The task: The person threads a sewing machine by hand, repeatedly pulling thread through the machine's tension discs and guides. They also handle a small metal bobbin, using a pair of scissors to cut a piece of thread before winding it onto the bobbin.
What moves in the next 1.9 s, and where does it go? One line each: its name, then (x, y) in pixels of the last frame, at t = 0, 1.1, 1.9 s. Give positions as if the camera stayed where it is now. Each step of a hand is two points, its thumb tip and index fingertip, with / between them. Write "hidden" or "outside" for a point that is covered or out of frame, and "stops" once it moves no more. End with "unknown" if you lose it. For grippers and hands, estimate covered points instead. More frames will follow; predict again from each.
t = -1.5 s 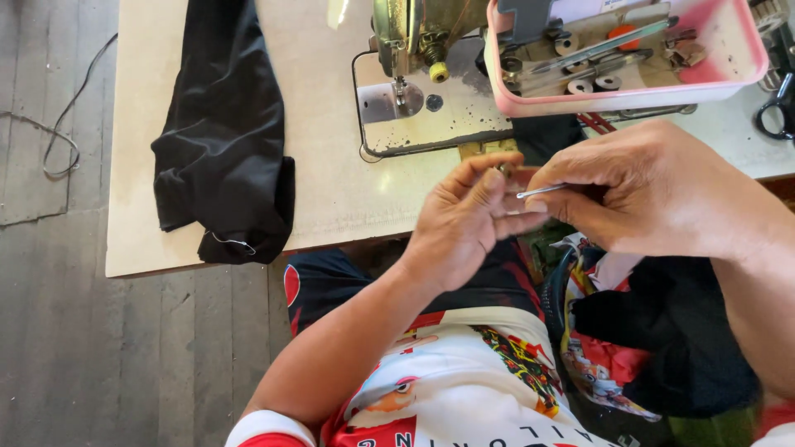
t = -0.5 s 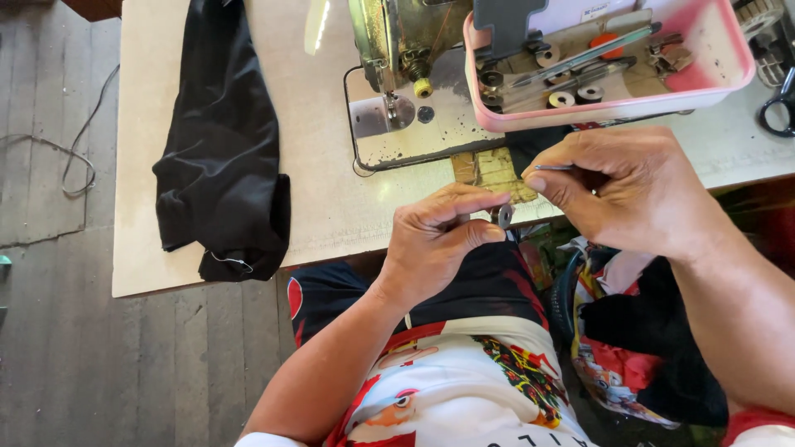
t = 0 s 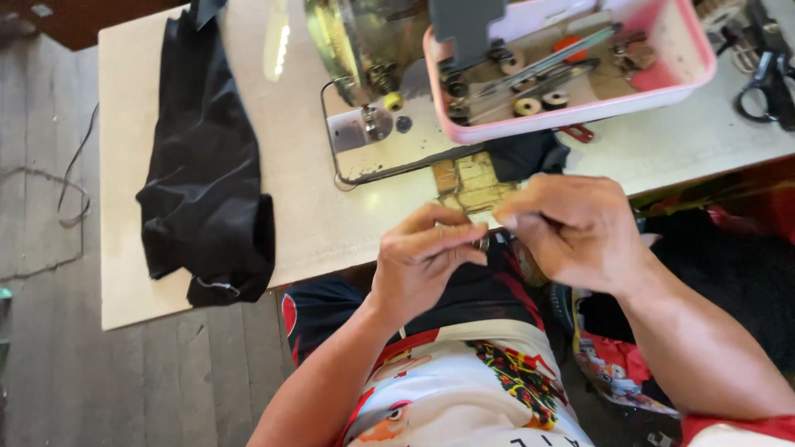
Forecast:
small metal bobbin: (482, 242) (481, 220) (461, 191)
left hand: (487, 245)/(484, 224) (488, 226)/(488, 203) (466, 194)/(467, 177)
right hand: (503, 211)/(495, 226) (490, 200)/(487, 218) (476, 171)/(472, 182)

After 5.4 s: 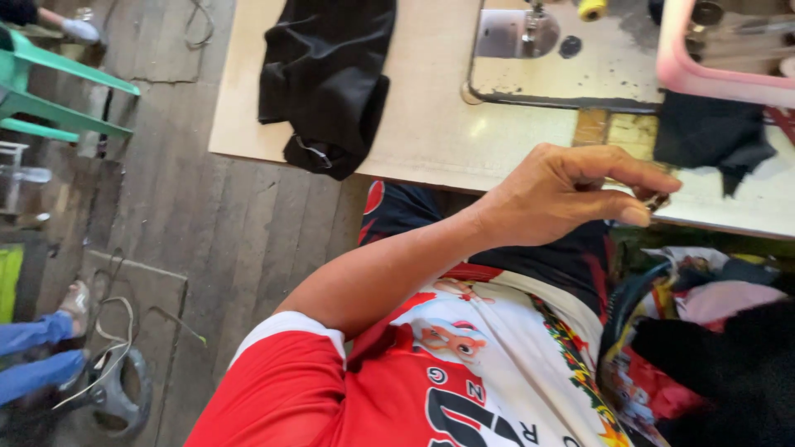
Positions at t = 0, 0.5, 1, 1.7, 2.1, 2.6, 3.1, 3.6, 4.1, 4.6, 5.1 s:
small metal bobbin: (656, 200) (711, 211) outside outside outside outside outside outside outside outside outside
left hand: (641, 215)/(666, 184) (715, 227)/(739, 193) outside outside outside outside outside outside outside outside outside

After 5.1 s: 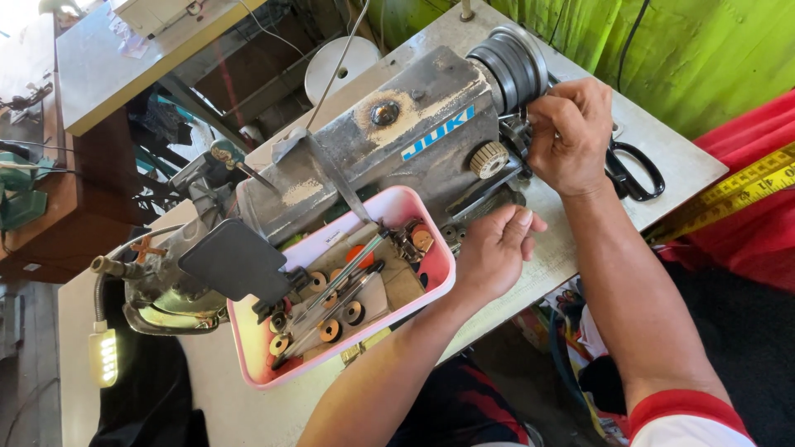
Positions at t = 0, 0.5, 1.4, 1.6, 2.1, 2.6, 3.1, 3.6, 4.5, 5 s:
left hand: (526, 211)/(541, 233) (525, 223)/(537, 229) (522, 229)/(534, 234) (520, 234)/(536, 237) (519, 234)/(534, 240) (521, 235)/(535, 241) (521, 237)/(534, 242) (519, 234)/(533, 242) (514, 240)/(531, 241) (516, 233)/(531, 239)

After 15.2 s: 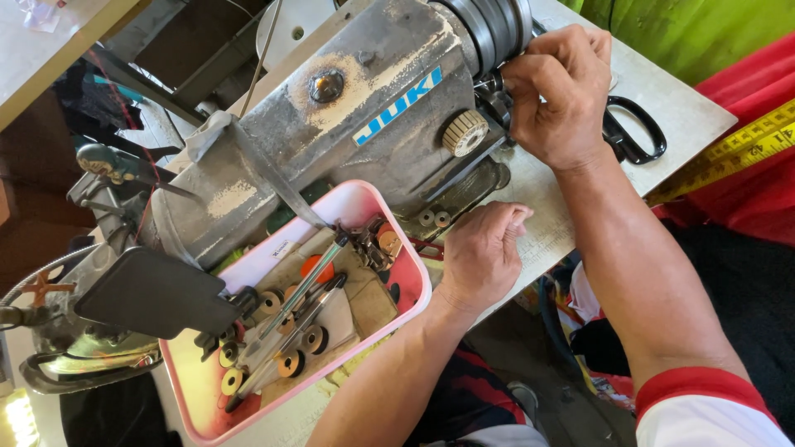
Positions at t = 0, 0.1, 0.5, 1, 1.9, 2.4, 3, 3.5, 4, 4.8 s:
small metal bobbin: (496, 82) (497, 83) (508, 72) (587, 234) (551, 328) (613, 279) (551, 276) (532, 179) (497, 79) (500, 66)
thin metal rod tool: (486, 84) (487, 86) (495, 78) (611, 225) (530, 328) (589, 280) (529, 277) (513, 186) (484, 84) (487, 69)
left hand: (508, 220)/(528, 216) (511, 219)/(529, 217) (528, 235)/(543, 238) outside (510, 422)/(506, 342) (446, 425)/(469, 424) (443, 421)/(434, 365) (541, 191)/(553, 186) (506, 137)/(531, 142) (511, 147)/(534, 155)
right hand: (522, 57)/(508, 73) (521, 57)/(509, 73) (546, 57)/(528, 71) (607, 193)/(586, 211) (579, 287)/(543, 315) (631, 245)/(603, 264) (588, 234)/(541, 261) (559, 157)/(525, 169) (523, 53)/(491, 60) (525, 47)/(512, 57)

